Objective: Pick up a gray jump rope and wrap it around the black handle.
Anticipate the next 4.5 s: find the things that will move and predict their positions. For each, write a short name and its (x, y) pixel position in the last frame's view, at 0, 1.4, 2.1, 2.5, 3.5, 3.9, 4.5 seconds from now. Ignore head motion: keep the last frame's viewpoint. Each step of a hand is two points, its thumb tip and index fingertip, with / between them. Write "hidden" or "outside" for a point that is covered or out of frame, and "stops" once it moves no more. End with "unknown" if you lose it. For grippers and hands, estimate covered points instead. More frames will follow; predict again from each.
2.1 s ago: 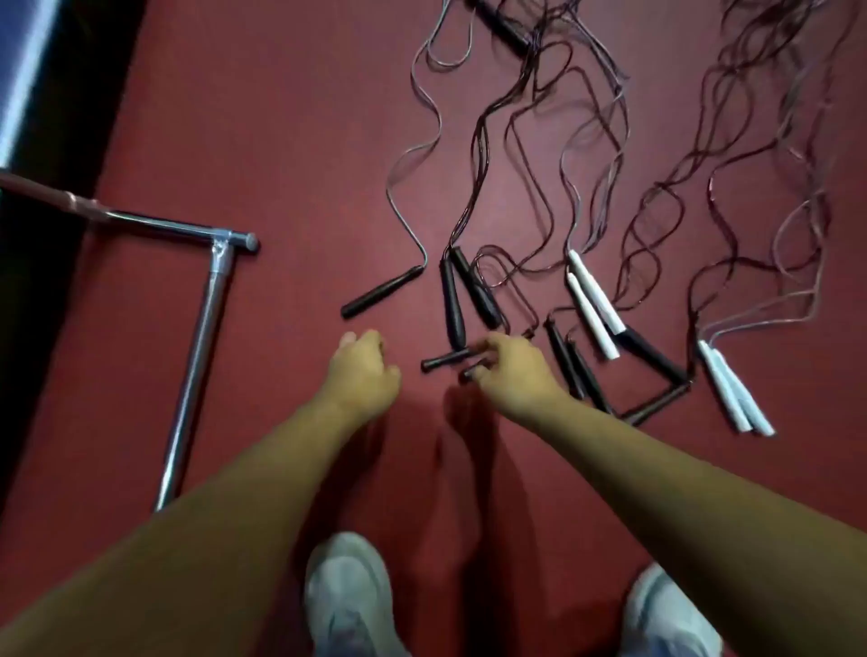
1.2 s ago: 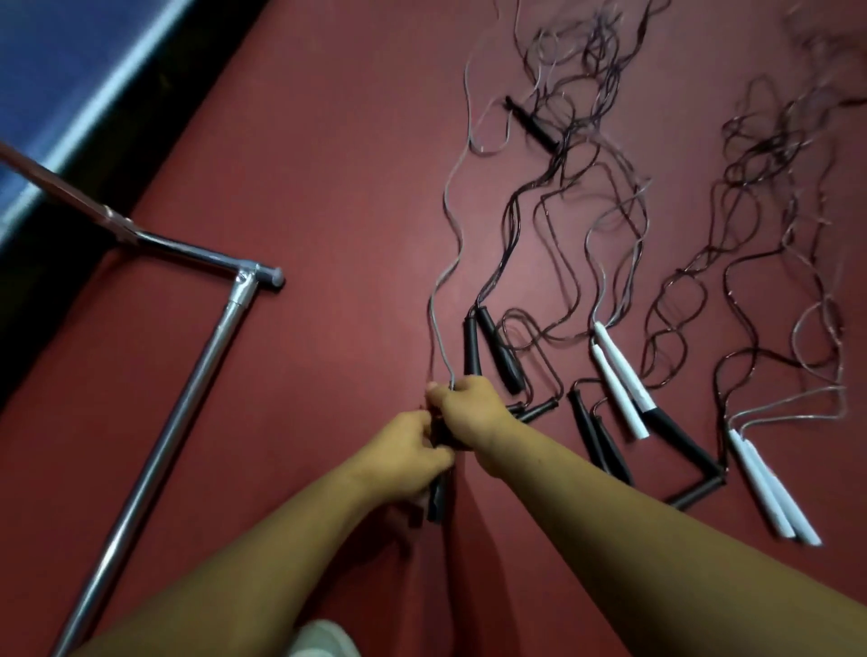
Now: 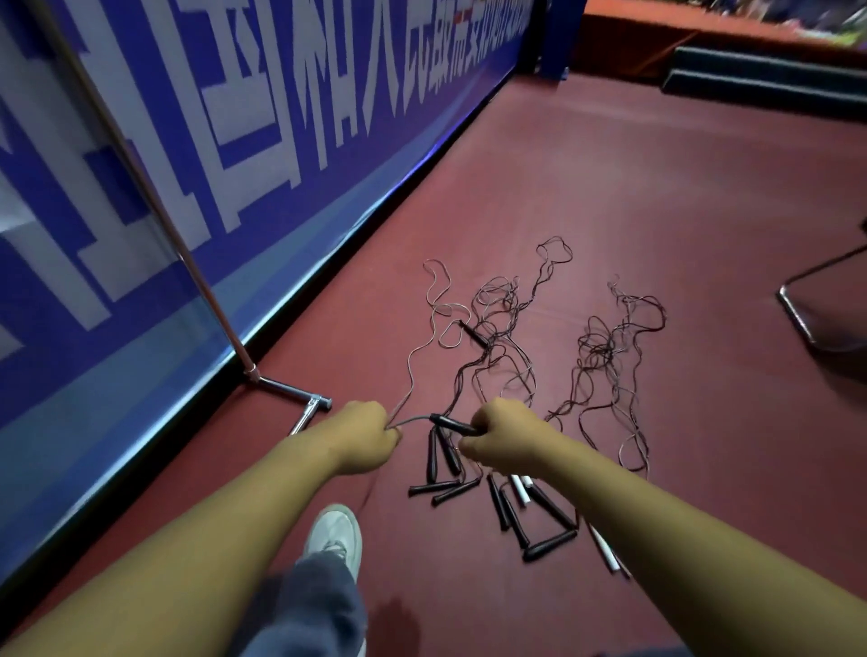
gray jump rope with black handles: (444, 421) (459, 338) (457, 375) (450, 399) (544, 408) (547, 421) (552, 425)
left hand: (397, 426)/(368, 447) (447, 390)/(436, 355) (435, 393)/(426, 363) (438, 404)/(439, 400) (525, 434)/(520, 449) (558, 448)/(542, 443) (555, 453)/(541, 423)
right hand: (469, 439)/(477, 451) (473, 347)/(477, 336) (460, 388)/(462, 389) (453, 417)/(464, 429) (526, 386)/(501, 393) (532, 407)/(511, 412) (542, 391)/(542, 410)

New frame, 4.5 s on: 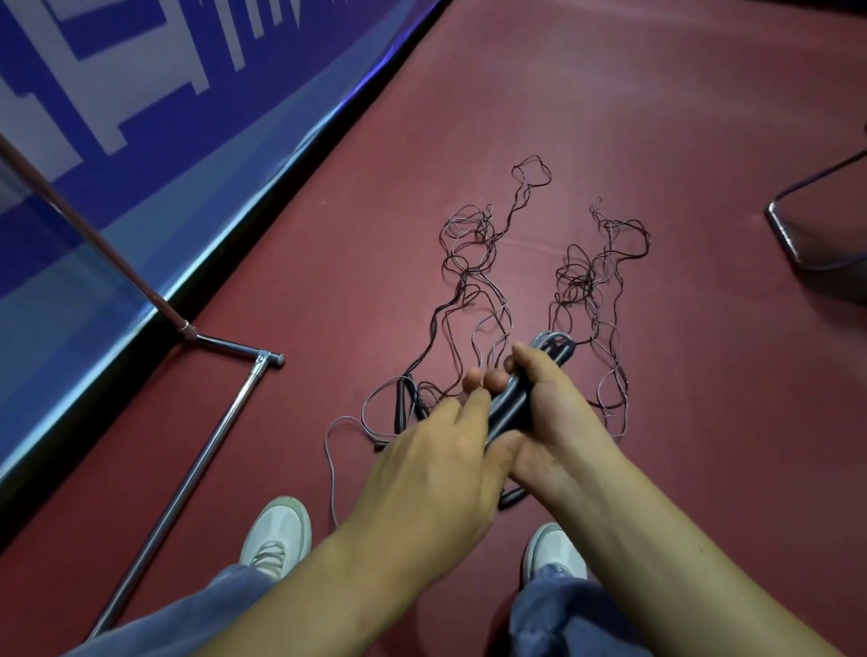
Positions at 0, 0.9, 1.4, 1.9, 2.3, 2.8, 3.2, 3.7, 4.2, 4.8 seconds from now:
gray jump rope with black handles: (518, 390) (523, 368) (485, 368) (450, 418) (451, 443) (451, 450) (452, 449) (450, 461) (454, 442) (454, 444)
left hand: (522, 431)/(505, 386) (477, 384)/(495, 428) (413, 326)/(437, 371) (446, 357)/(421, 387) (461, 403)/(440, 421) (420, 426)/(420, 443) (411, 420)/(409, 436) (411, 454)/(435, 455) (418, 425)/(415, 431) (418, 413)/(408, 426)
right hand: (508, 341)/(507, 366) (524, 303)/(514, 306) (488, 322)/(462, 343) (416, 457)/(423, 415) (429, 468)/(424, 446) (439, 488)/(457, 469) (440, 493)/(465, 474) (412, 515)/(462, 491) (422, 477)/(464, 445) (426, 475)/(457, 471)

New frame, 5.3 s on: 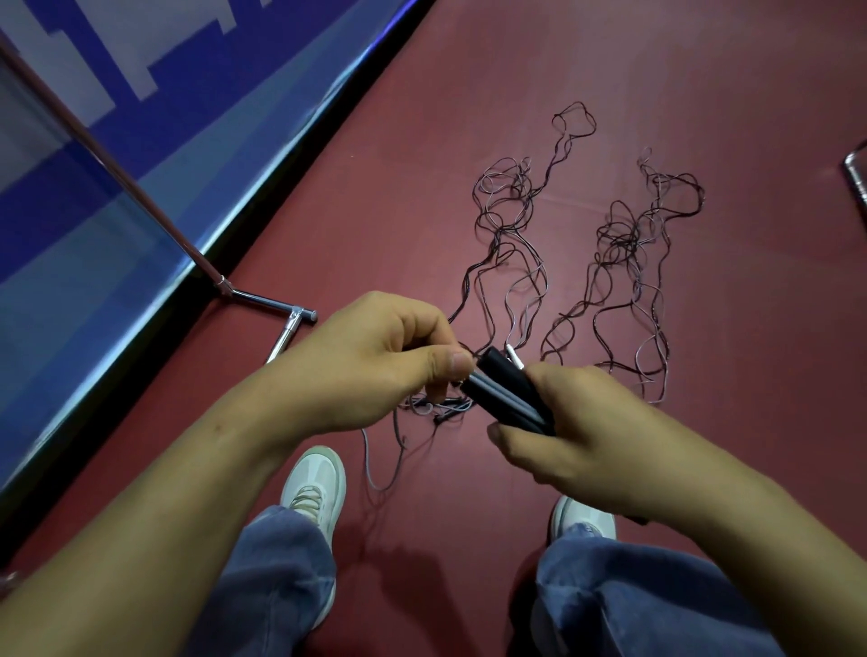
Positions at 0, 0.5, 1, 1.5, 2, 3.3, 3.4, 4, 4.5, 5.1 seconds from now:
gray jump rope with black handles: (509, 394) (513, 389) (510, 418) (470, 453) (499, 390) (545, 363) (521, 384) (506, 399) (508, 388) (510, 371)
left hand: (475, 355)/(465, 370) (484, 344)/(466, 363) (478, 373)/(459, 389) (452, 403)/(445, 420) (478, 364)/(480, 407) (528, 341)/(540, 371) (497, 273)/(543, 353) (490, 309)/(493, 359) (503, 323)/(501, 367) (480, 357)/(469, 416)
right hand: (491, 434)/(523, 426) (483, 425)/(525, 429) (487, 461)/(530, 454) (474, 477)/(498, 466) (484, 413)/(506, 412) (500, 402)/(533, 427) (475, 422)/(503, 439) (465, 426)/(495, 410) (471, 412)/(518, 397) (476, 394)/(536, 391)

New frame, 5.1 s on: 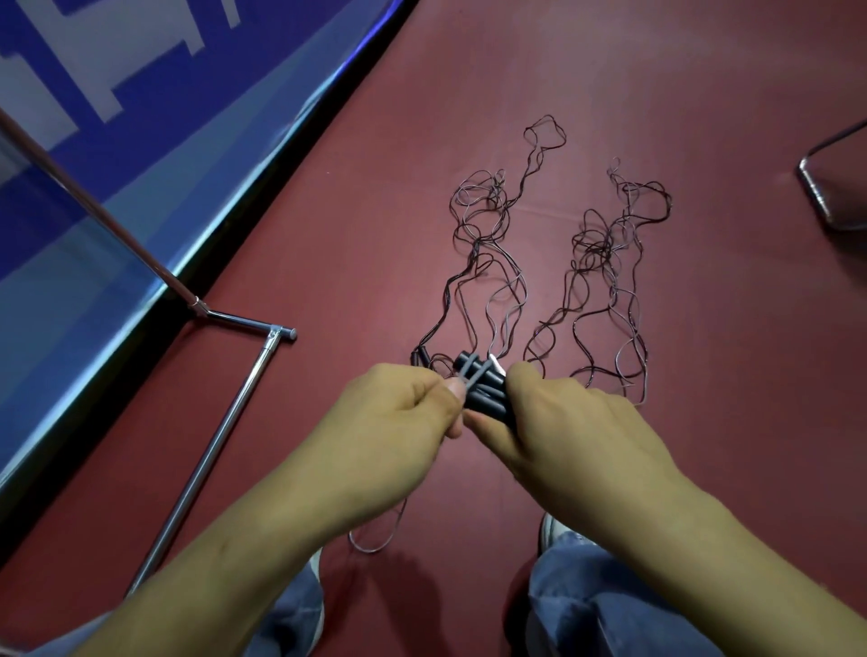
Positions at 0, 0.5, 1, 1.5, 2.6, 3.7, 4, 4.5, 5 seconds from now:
gray jump rope with black handles: (486, 387) (446, 430) (476, 393) (491, 387) (495, 450) (472, 401) (489, 370) (496, 350) (506, 365)
left hand: (456, 374)/(448, 436) (419, 332)/(420, 382) (448, 396)/(461, 435) (463, 382)/(461, 438) (444, 442)/(453, 436) (439, 416)/(438, 404) (465, 349)/(452, 397) (464, 364)/(464, 399) (481, 376)/(450, 395)
right hand: (454, 412)/(513, 405) (425, 458)/(467, 432) (449, 411)/(497, 401) (464, 400)/(474, 401) (439, 436)/(479, 535) (443, 414)/(495, 417) (459, 380)/(506, 383) (479, 370)/(502, 395) (506, 317)/(484, 393)

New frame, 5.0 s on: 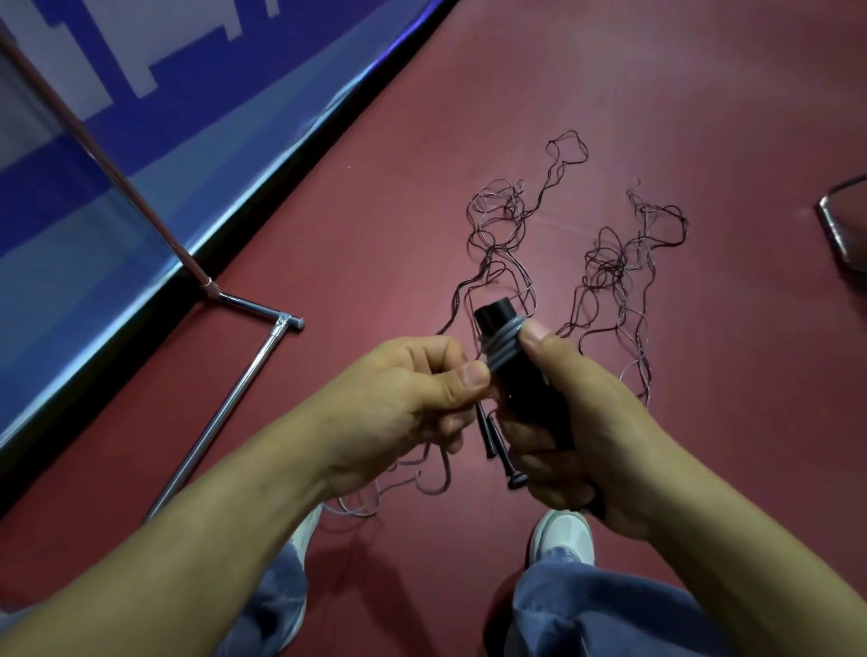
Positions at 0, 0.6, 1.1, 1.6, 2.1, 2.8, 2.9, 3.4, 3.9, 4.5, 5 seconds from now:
gray jump rope with black handles: (519, 368) (519, 383) (428, 523) (474, 414) (506, 357) (509, 360) (514, 359) (479, 343) (493, 335) (486, 325) (491, 335)
left hand: (492, 377)/(460, 393) (466, 392)/(467, 388) (432, 458)/(433, 464) (454, 413)/(443, 424) (482, 386)/(465, 403) (525, 376)/(514, 347) (528, 377)/(517, 362) (480, 323)/(476, 331) (486, 342)/(495, 328) (472, 325)/(475, 313) (482, 348)/(495, 333)
right hand: (524, 321)/(493, 395) (526, 325)/(486, 431) (412, 571)/(486, 550) (433, 427)/(494, 454) (509, 395)/(519, 398) (493, 434)/(512, 427) (504, 425)/(505, 436) (507, 321)/(461, 391) (489, 338)/(499, 409) (519, 309)/(469, 386) (495, 328)/(482, 403)

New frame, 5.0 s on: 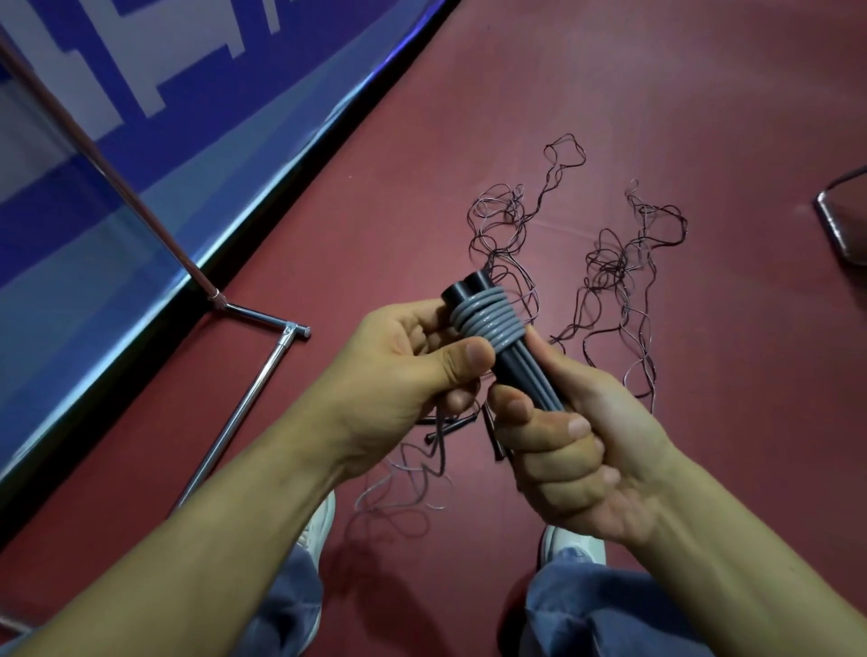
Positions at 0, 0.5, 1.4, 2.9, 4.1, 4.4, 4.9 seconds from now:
gray jump rope with black handles: (505, 341) (479, 331) (509, 337) (473, 333) (497, 356) (485, 396) (460, 505)
left hand: (499, 353)/(509, 338) (484, 335)/(480, 338) (501, 350)/(503, 334) (494, 337)/(474, 351) (491, 356)/(492, 346) (496, 371)/(482, 378) (509, 453)/(476, 429)
right hand: (508, 333)/(500, 406) (506, 336)/(475, 395) (506, 345)/(522, 404) (495, 339)/(462, 393) (505, 334)/(459, 421) (513, 393)/(484, 293) (485, 495)/(477, 422)

